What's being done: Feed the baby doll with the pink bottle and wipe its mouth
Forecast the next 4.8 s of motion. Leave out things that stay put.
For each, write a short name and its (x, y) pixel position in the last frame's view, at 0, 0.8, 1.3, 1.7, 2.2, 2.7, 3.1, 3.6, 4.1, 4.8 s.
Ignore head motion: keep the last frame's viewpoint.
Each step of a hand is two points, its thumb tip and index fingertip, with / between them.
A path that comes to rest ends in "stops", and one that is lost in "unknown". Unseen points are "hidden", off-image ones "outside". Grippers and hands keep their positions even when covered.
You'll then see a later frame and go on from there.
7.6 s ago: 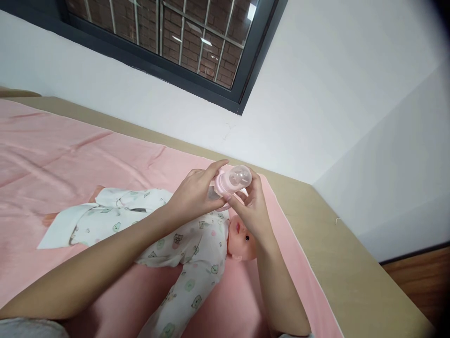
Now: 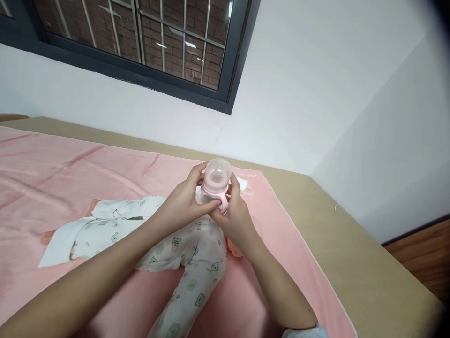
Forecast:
pink baby bottle with handles: (214, 192) (209, 187) (169, 165) (160, 170) (155, 179) stops
clear plastic bottle cap: (218, 173) (244, 179) (267, 193) (262, 200) (262, 201) (261, 200) (262, 201) (263, 201) (263, 200) hidden
left hand: (218, 199)/(215, 166) (210, 197)/(212, 167) (168, 174)/(173, 155) (158, 176)/(161, 160) (159, 184)/(153, 172) (158, 190)/(153, 173) (158, 189)/(151, 173) (161, 190)/(151, 173) (154, 177)/(140, 141) (238, 198)/(243, 199)
right hand: (205, 207)/(227, 169) (241, 188)/(263, 158) (263, 191)/(274, 185) (265, 196)/(274, 195) (268, 196)/(275, 197) (268, 196)/(275, 197) (268, 196)/(274, 196) (268, 196)/(274, 196) (269, 195)/(274, 196) (256, 194)/(251, 195)

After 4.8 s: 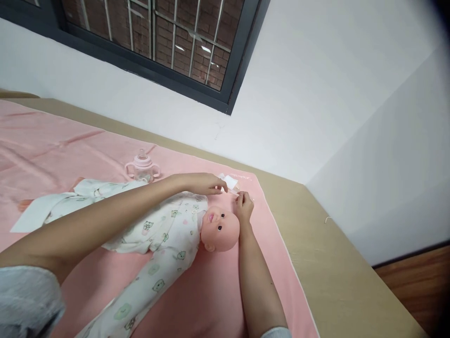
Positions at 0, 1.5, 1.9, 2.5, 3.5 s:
baby doll in white printed pajamas: (159, 226) (157, 235) (159, 236) hidden (151, 224)
left hand: (219, 193)/(225, 196) (243, 198)/(237, 219) (243, 203)/(237, 220) (215, 174)/(207, 180) (148, 169)/(139, 160)

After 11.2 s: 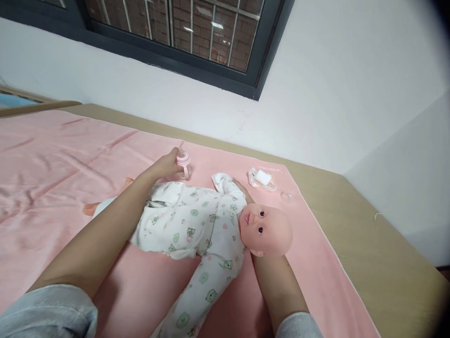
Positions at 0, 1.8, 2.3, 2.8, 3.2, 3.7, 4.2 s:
baby doll in white printed pajamas: (196, 222) (203, 231) (204, 234) (208, 233) (206, 233) (208, 228) (208, 228)
left hand: (187, 169)/(184, 156) (281, 212)/(269, 221) unknown
right hand: (235, 233)/(234, 228) (275, 278)/(250, 259) (264, 185)/(252, 199) (280, 172)/(274, 176) (281, 175)/(277, 178) (271, 183)/(268, 185) (280, 172)/(275, 178)

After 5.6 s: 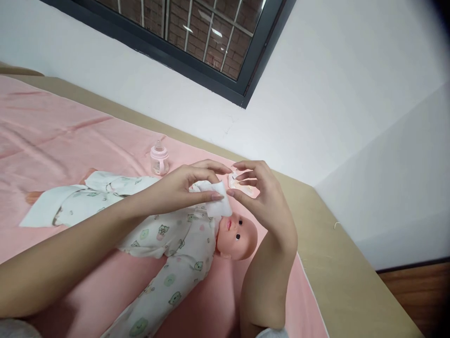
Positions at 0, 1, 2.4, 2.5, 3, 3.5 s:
small white wipe: (219, 201) (219, 230) (219, 220) (220, 220) (224, 218) (226, 216)
left hand: (221, 198)/(222, 197) (219, 223)/(220, 228) (220, 217)/(224, 218) (221, 217)/(225, 219) (224, 214)/(229, 218) (222, 210)/(231, 215)
right hand: (230, 188)/(232, 167) (237, 194)/(232, 191) (237, 191)/(235, 190) stops

